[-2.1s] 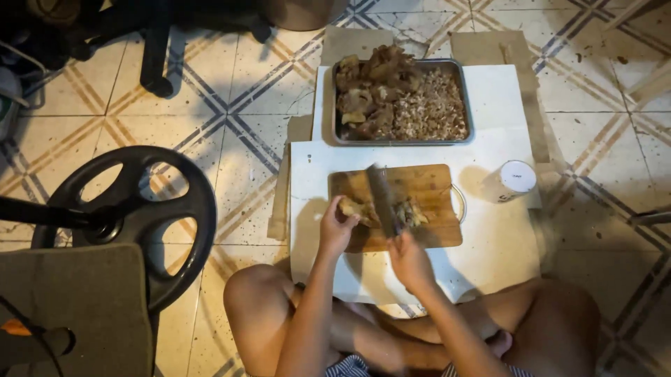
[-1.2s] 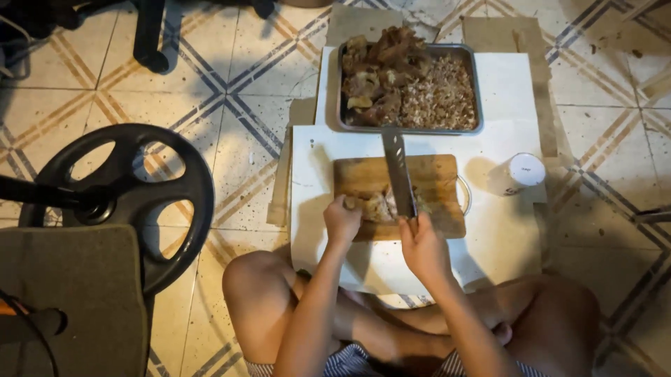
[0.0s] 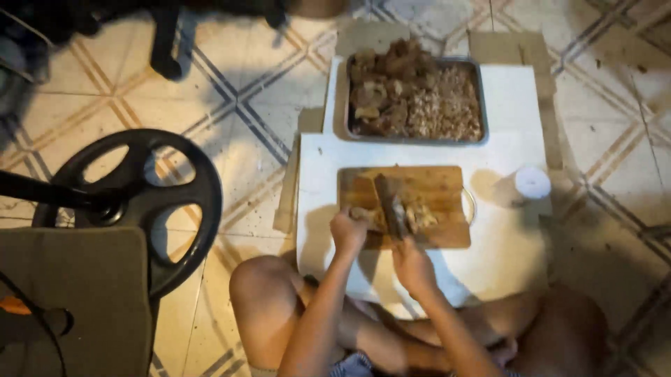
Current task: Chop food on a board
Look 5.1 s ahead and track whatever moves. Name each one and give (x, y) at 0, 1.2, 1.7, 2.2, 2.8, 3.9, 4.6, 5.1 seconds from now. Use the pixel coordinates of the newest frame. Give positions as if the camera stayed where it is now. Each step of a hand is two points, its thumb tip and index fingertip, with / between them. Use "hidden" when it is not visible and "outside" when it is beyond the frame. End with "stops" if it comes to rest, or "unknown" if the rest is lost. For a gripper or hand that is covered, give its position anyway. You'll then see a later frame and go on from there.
steel cleaver: (389, 208) (388, 195) (381, 198) (378, 199) (384, 192) (394, 179) (404, 192) (390, 185)
right hand: (393, 246)/(400, 244) (392, 234)/(399, 234) (390, 236)/(398, 239) (389, 240)/(395, 238) (395, 233)/(402, 230) (398, 219)/(407, 221) (412, 229)/(415, 236) (394, 229)/(401, 231)

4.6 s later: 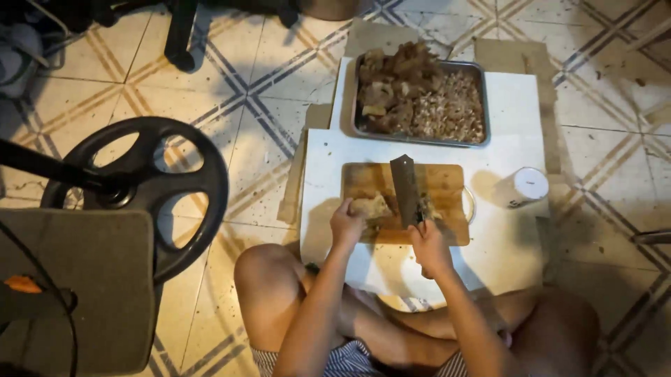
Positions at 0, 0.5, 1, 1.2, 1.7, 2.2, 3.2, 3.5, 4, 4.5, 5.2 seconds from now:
steel cleaver: (407, 193) (394, 184) (395, 171) (381, 199) (384, 199) (385, 204) (399, 191) (378, 199) (377, 207) (378, 199) (381, 191)
right hand: (413, 229)/(416, 236) (396, 228)/(403, 230) (398, 220)/(406, 224) (393, 237)/(399, 238) (389, 237)/(397, 238) (388, 237)/(397, 236) (406, 229)/(411, 234) (387, 239)/(395, 236) (385, 244)/(394, 241) (387, 237)/(398, 230) (387, 234)/(394, 232)

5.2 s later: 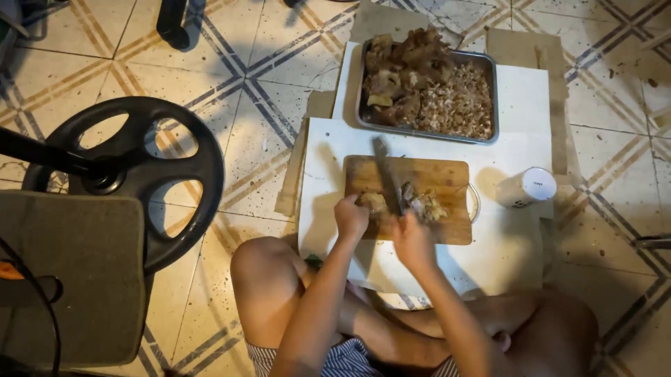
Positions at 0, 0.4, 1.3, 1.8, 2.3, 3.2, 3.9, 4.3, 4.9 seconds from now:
steel cleaver: (387, 179) (391, 165) (381, 183) (381, 182) (379, 191) (373, 187) stops
right hand: (391, 224)/(398, 222) (396, 213)/(402, 213) (392, 217)/(398, 218) (388, 214)/(396, 215) (383, 224)/(390, 225) (380, 224)/(389, 227) stops

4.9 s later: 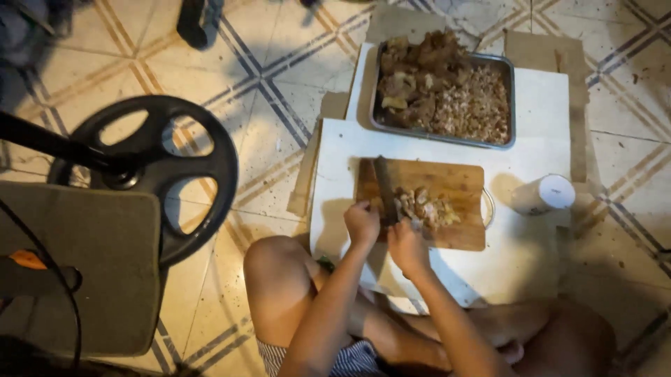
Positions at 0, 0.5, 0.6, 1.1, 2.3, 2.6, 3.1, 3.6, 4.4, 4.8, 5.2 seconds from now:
steel cleaver: (386, 193) (411, 155) (396, 184) (409, 156) (384, 192) (399, 195) (383, 194) (381, 197) (396, 148) (390, 162) (393, 198)
right hand: (390, 224)/(398, 230) (408, 205)/(416, 213) (397, 222)/(405, 228) (403, 209)/(410, 215) (390, 226)/(400, 229) (402, 231)/(409, 231) (391, 233)/(397, 233) (387, 235)/(396, 235) (401, 205)/(409, 205) (396, 206)/(405, 210) (395, 232)/(403, 232)

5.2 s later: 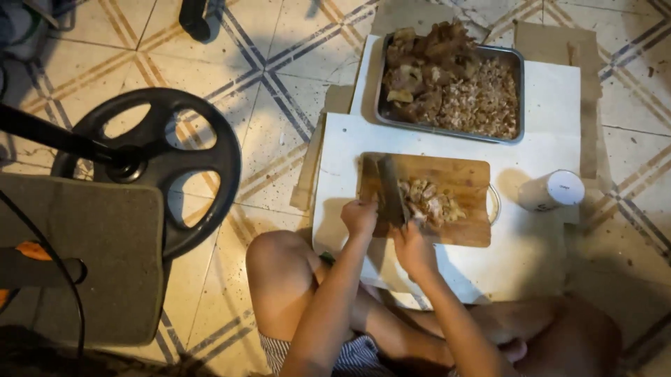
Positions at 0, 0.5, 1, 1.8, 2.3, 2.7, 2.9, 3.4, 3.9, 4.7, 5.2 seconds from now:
steel cleaver: (392, 193) (392, 187) (398, 201) (402, 195) (400, 188) (390, 171) (396, 159) (394, 158) (396, 154) (376, 190) (384, 181)
left hand: (371, 194)/(371, 202) (370, 203)/(372, 202) (373, 200)/(379, 190) (378, 204)/(375, 201) (375, 203)/(377, 202) (374, 206)/(373, 204) (374, 207)/(373, 205) (372, 206)/(371, 205) (372, 204)/(373, 204) (369, 201)/(372, 204) (368, 201)/(368, 199)
right hand: (394, 227)/(403, 228) (397, 226)/(402, 230) (404, 242)/(408, 243) (407, 237)/(414, 234) (400, 230)/(408, 230) (395, 216)/(401, 215) (394, 213)/(402, 215) (395, 209)/(403, 215) (397, 203)/(406, 208) (386, 223)/(395, 227) (387, 222)/(397, 227)

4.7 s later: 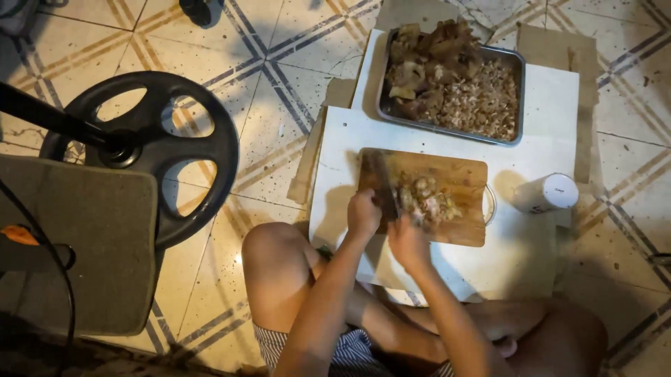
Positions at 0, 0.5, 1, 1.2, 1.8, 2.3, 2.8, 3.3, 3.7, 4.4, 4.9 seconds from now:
steel cleaver: (385, 188) (393, 180) (405, 152) (384, 189) (388, 180) (383, 194) (381, 192) (376, 182) (414, 185) (422, 213) (426, 216)
bone-in piece of cooked meat: (376, 200) (382, 202) (380, 198) (375, 199) (373, 193) (372, 201) (369, 195) (368, 190) (378, 196) (390, 203) (390, 208)
left hand: (375, 200)/(378, 203) (375, 200)/(376, 198) (371, 198)/(374, 196) (369, 200)/(373, 198) (372, 201)/(372, 200) (366, 198)/(372, 198) (365, 196)/(369, 195) (367, 198)/(370, 196) (373, 200)/(372, 193) (381, 211)/(392, 196) (383, 215)/(394, 206)
right hand: (394, 222)/(402, 226) (395, 222)/(404, 227) (405, 206)/(410, 213) (390, 223)/(398, 227) (393, 219)/(400, 225) (389, 227)/(397, 230) (386, 225)/(395, 227) (384, 217)/(393, 223) (411, 227)/(415, 233) (423, 255)/(428, 261) (428, 257)/(432, 259)

